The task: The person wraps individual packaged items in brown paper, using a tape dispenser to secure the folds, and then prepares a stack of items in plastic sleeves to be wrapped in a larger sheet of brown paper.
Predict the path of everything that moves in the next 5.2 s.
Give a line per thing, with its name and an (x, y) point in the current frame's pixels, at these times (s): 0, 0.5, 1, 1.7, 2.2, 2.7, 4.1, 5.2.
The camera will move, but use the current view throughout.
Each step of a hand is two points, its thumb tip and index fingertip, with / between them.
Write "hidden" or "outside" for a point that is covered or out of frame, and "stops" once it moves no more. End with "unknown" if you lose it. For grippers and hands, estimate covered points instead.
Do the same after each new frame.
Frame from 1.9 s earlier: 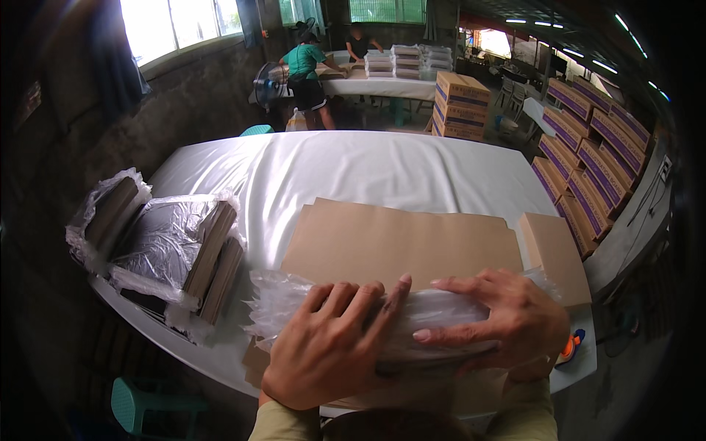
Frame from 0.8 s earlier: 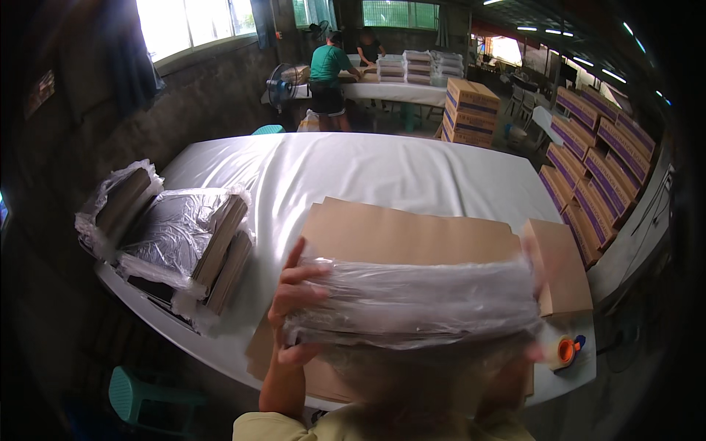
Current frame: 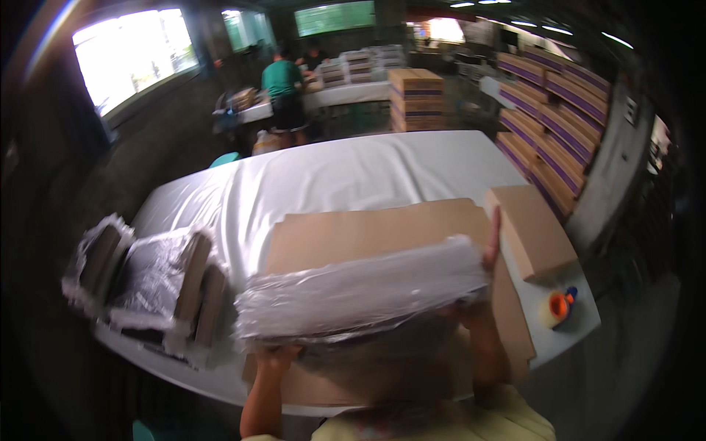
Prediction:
stack of black boards in clear plastic sleeves: (370, 320) (332, 294) (353, 294) (363, 287) (370, 283) (349, 297) (360, 309) (365, 314)
left hand: (302, 346)/(256, 305) (338, 340)/(325, 311) (340, 305)/(314, 275) (282, 307)/(262, 275) (287, 306)/(266, 274) (334, 372)/(328, 351) (323, 376)/(317, 349) (269, 358)/(246, 316)
right hand: (433, 314)/(508, 218) (417, 318)/(478, 204) (447, 326)/(452, 233) (537, 255)/(534, 236) (448, 267)/(480, 208) (415, 298)/(439, 237) (431, 308)/(440, 266) (459, 304)/(465, 257)

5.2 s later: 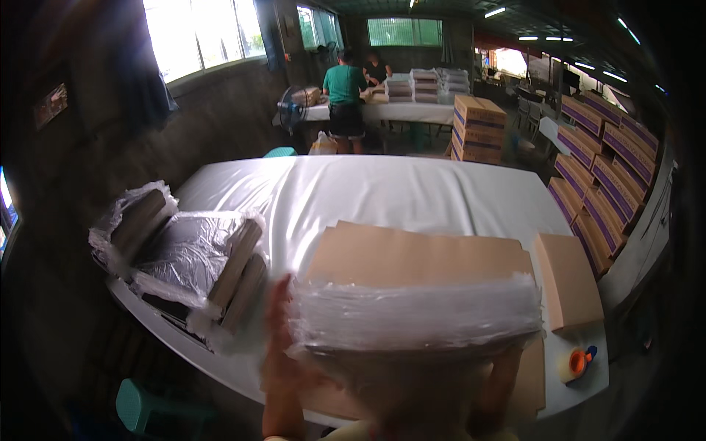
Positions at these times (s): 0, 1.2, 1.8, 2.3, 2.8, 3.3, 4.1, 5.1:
left hand: (310, 362)/(295, 316) (386, 320)/(397, 289) (386, 319)/(399, 288) (383, 318)/(403, 279) (379, 324)/(405, 276) (380, 323)/(406, 278) (381, 332)/(403, 285) (383, 351)/(403, 289)
right hand: (499, 343)/(510, 298) (449, 338)/(449, 273) (450, 341)/(455, 274) (442, 359)/(449, 287) (439, 365)/(447, 288) (442, 358)/(445, 291) stops

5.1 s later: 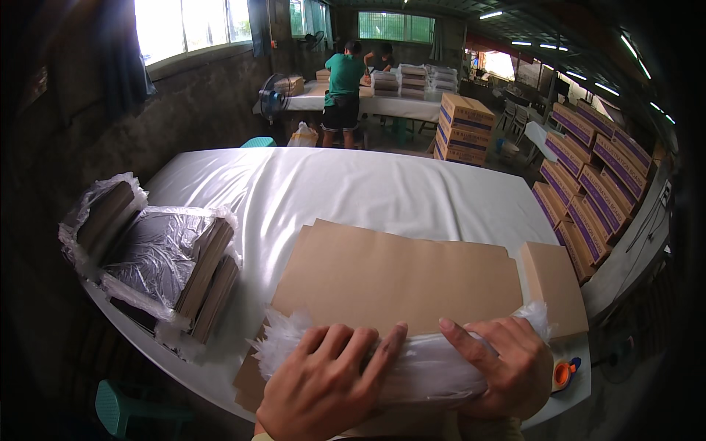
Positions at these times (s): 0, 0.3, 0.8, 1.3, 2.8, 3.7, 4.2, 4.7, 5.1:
right hand: (439, 394)/(448, 327) (444, 395)/(447, 329) (439, 395)/(445, 330) (436, 402)/(448, 330) (435, 400)/(443, 331) (440, 396)/(446, 330) (443, 395)/(446, 332) (446, 391)/(451, 335) (454, 405)/(451, 325)

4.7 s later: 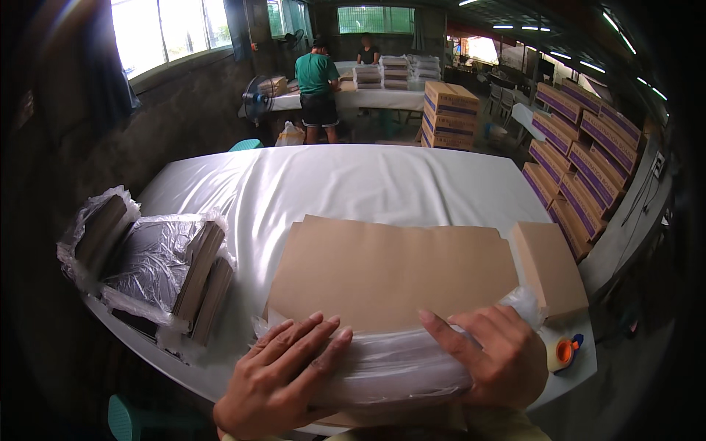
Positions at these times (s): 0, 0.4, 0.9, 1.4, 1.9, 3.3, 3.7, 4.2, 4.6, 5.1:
stack of black boards in clear plastic sleeves: (397, 369) (392, 366) (389, 360) (395, 366) (394, 365) (406, 345) (404, 353) (399, 365) (399, 369) (397, 390)
left hand: (343, 405)/(345, 334) (334, 399)/(341, 326) (345, 393)/(347, 318) (342, 401)/(348, 324) (347, 409)/(349, 338) (316, 424)/(307, 421) (270, 434)/outside (278, 380)/(286, 376) (278, 372)/(295, 363) (277, 368)/(304, 357)
right hand: (433, 374)/(431, 316) (443, 389)/(431, 306) (430, 395)/(421, 284) (467, 411)/(445, 300) (475, 375)/(434, 313) (510, 392)/(486, 386) (512, 383)/(492, 387) (512, 373)/(490, 376) (525, 348)/(503, 317) (505, 341)/(482, 325)

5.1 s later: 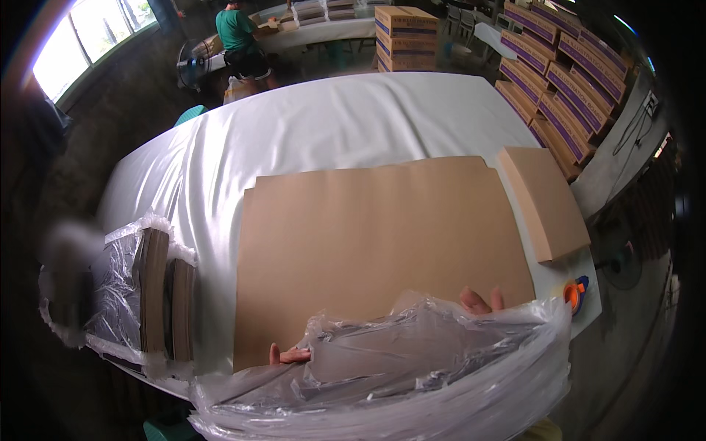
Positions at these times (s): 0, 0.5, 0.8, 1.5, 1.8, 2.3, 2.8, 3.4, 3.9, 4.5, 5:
stack of black boards in clear plastic sleeves: (397, 377) (402, 376) (400, 375) (387, 338) (399, 348) (395, 273) (392, 274) (391, 281) (393, 281) (387, 284) (419, 287)
large sheet of brown paper: (377, 259) (377, 259) (377, 259) (377, 259) (377, 259) (377, 259) (377, 259) (353, 302) (344, 320) (347, 369) (367, 337)
left hand: (266, 367)/(291, 346) (233, 384)/(244, 349) (267, 390)/(279, 356) (316, 379)/(312, 341) (329, 369)/(320, 331) (354, 338)/(324, 296) (359, 259)/(354, 267) (256, 310)/(239, 309) (241, 318)/(236, 319) (237, 351)/(215, 310) (402, 335)/(408, 289)
right hand: (516, 310)/(486, 286) (506, 308)/(500, 281) (492, 301)/(472, 279) (434, 321)/(439, 298) (431, 324)/(444, 299) (448, 299)/(474, 266) (421, 252)/(418, 258) (428, 251)/(423, 257) (426, 254)/(421, 258) (414, 253)/(413, 258) (412, 251)/(415, 252)

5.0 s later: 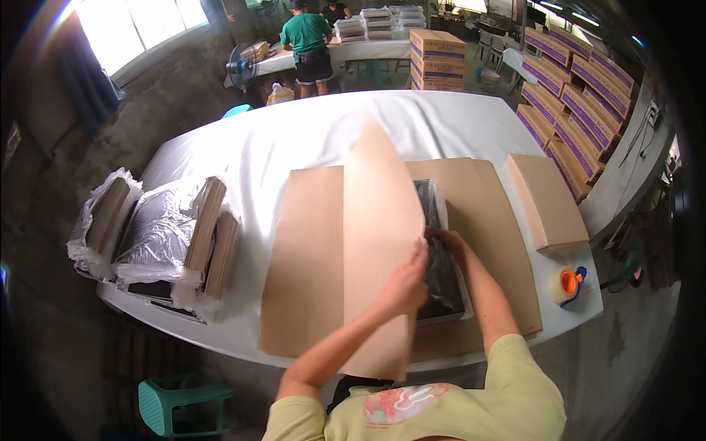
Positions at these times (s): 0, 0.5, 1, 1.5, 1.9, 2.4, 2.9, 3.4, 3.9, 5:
stack of black boards in clear plastic sleeves: (437, 265) (456, 241) (455, 226) (458, 251) (459, 248) (458, 243) (457, 238) (455, 244) (455, 238) (455, 238)
large sheet of brown paper: (392, 259) (418, 258) (417, 260) (411, 258) (411, 257) (411, 249) (410, 246) (408, 249) hidden (414, 252)
left hand: (418, 283)/(427, 240) (446, 291)/(447, 255) (456, 292)/(442, 256) (365, 280)/(350, 267) (356, 269)/(351, 272) (356, 217)/(353, 224) (374, 302)/(357, 282) unknown
right hand: (434, 229)/(437, 235) (438, 227)/(438, 235) (434, 219)/(439, 234) (428, 230)/(432, 233) (430, 231)/(434, 238) (429, 234)/(432, 242) (430, 233)/(432, 237) (431, 233)/(434, 240) (432, 232)/(454, 221) (510, 271)/(526, 264)

